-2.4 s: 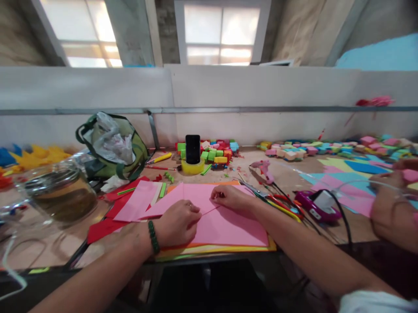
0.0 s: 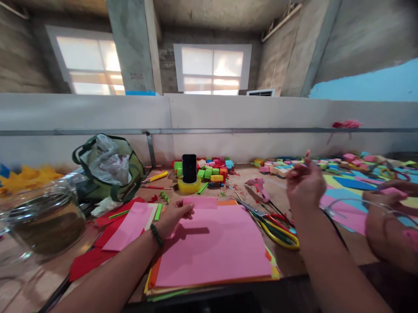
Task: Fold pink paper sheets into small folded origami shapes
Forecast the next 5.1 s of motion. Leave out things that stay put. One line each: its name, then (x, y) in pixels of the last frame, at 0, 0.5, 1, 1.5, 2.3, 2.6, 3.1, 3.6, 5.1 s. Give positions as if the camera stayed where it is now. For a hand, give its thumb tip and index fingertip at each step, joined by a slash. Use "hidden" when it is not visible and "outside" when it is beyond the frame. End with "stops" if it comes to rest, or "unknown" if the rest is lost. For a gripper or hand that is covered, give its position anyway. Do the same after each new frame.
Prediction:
pink origami paper: (201, 203) (204, 201) (202, 205) (203, 211) (204, 221) (205, 223) (210, 223) (211, 223) (206, 223)
left hand: (197, 204)/(192, 209) (197, 209)/(197, 207) (197, 206)/(197, 192) (198, 206)/(198, 214) (201, 229)/(200, 234) (200, 229)/(200, 233) (199, 229)/(198, 234) (198, 228)/(197, 236) (201, 249)/(197, 249)
right hand: (304, 157)/(292, 159) (212, 204)/(214, 194) (213, 209)/(212, 202) (210, 213)/(210, 206) (207, 224)/(212, 225) (210, 225)/(214, 225) (221, 224)/(225, 223) (222, 223)/(225, 224) (221, 227)/(222, 222)

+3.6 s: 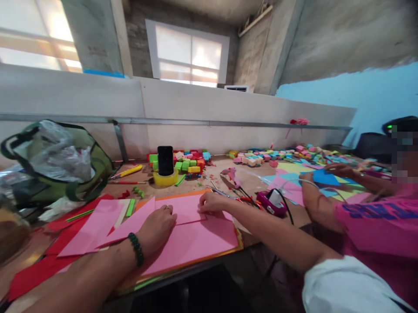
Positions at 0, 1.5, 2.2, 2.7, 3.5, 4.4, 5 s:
pink origami paper: (187, 211) (183, 211) (191, 201) (189, 215) (188, 203) (189, 202) (184, 215)
left hand: (175, 217)/(174, 224) (177, 236)/(174, 237) (185, 201)/(175, 187) (188, 214)/(187, 201) (186, 213)/(174, 183) (179, 211)/(181, 213) (179, 221)/(185, 209)
right hand: (198, 210)/(202, 211) (197, 213)/(198, 209) (202, 207)/(201, 209) (191, 215)/(188, 202) (192, 211)/(190, 205) (194, 196)/(184, 186) (191, 228)/(183, 232)

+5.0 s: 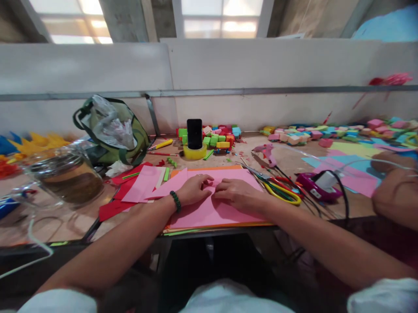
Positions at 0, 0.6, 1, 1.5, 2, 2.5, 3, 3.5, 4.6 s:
pink origami paper: (214, 187) (223, 189) (221, 190) (220, 191) (221, 186) (222, 187) (221, 193) stops
yellow origami car: (223, 145) (223, 145) (223, 145) (223, 145) (223, 145) (223, 145) (223, 145) hidden (247, 142)
left hand: (210, 191)/(214, 182) (206, 194)/(209, 191) (205, 194)/(212, 187) (203, 194)/(212, 188) (208, 189)/(209, 189) (201, 193)/(209, 194) (199, 186)/(211, 181) (195, 180)/(205, 173) (233, 143)/(233, 137)
right hand: (221, 198)/(213, 201) (238, 198)/(230, 203) (238, 199)/(231, 202) (245, 202)/(234, 206) (234, 188)/(228, 189) (229, 182)/(227, 172) (229, 157)/(231, 148) unknown

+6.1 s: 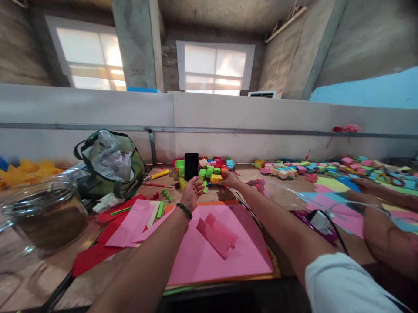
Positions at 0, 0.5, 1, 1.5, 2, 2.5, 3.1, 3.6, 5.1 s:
pink origami paper: (217, 235) (217, 235) (221, 238) (218, 243) (215, 249) (213, 251) (213, 252) (217, 250) (218, 256)
left hand: (195, 177)/(199, 179) (216, 187)/(220, 181) (213, 251)/(222, 252) (208, 259)/(214, 260) (205, 263)/(210, 260) (202, 264)/(209, 257) (196, 264)/(212, 257) (196, 261)/(210, 242) (198, 271)/(209, 268)
right hand: (217, 174)/(218, 172) (231, 230)/(228, 218) (238, 248)/(232, 242) (250, 252)/(226, 244) (236, 254)/(229, 257) (236, 259)/(223, 256) (240, 264)/(227, 264) (230, 241)/(226, 221) (244, 260)/(227, 254)

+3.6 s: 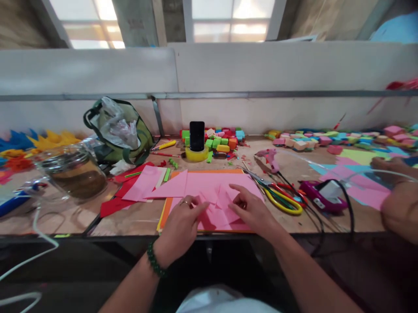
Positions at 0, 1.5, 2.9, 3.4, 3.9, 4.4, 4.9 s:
pink origami paper: (217, 210) (218, 214) (224, 226) (221, 209) (219, 204) (222, 201) (222, 200)
left hand: (197, 216)/(211, 203) (199, 223)/(208, 222) (217, 242)/(220, 218) (211, 221)/(208, 222) (212, 211)/(210, 209) (212, 208)/(209, 215) (214, 208)/(205, 194)
right hand: (230, 203)/(228, 186) (242, 219)/(226, 213) (237, 235)/(231, 229) (233, 213)/(240, 204) (229, 209)/(232, 191) (232, 205)/(240, 189) (231, 205)/(238, 187)

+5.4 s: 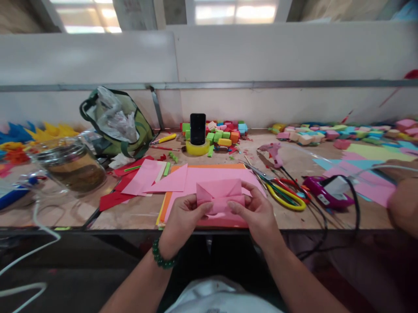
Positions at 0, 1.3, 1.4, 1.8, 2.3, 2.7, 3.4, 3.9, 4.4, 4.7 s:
pink origami paper: (219, 196) (223, 205) (223, 207) (220, 208) (216, 213) (217, 213) (219, 208) (221, 209) stops
left hand: (215, 202)/(214, 204) (214, 204)/(211, 209) (214, 203)/(211, 209) (210, 199)/(207, 209) (199, 191)/(212, 206) (209, 204)/(207, 192) (213, 211)/(213, 214) (207, 208)/(208, 220) (211, 214)/(216, 212) (209, 207)/(216, 207)
right hand: (229, 202)/(235, 182) (230, 208)/(230, 205) (230, 207)/(229, 203) (233, 208)/(226, 199) (237, 223)/(229, 223) (240, 224)/(233, 223) (237, 223)/(238, 227) (245, 228)/(243, 231) (245, 228)/(242, 235) (240, 224)/(237, 241)

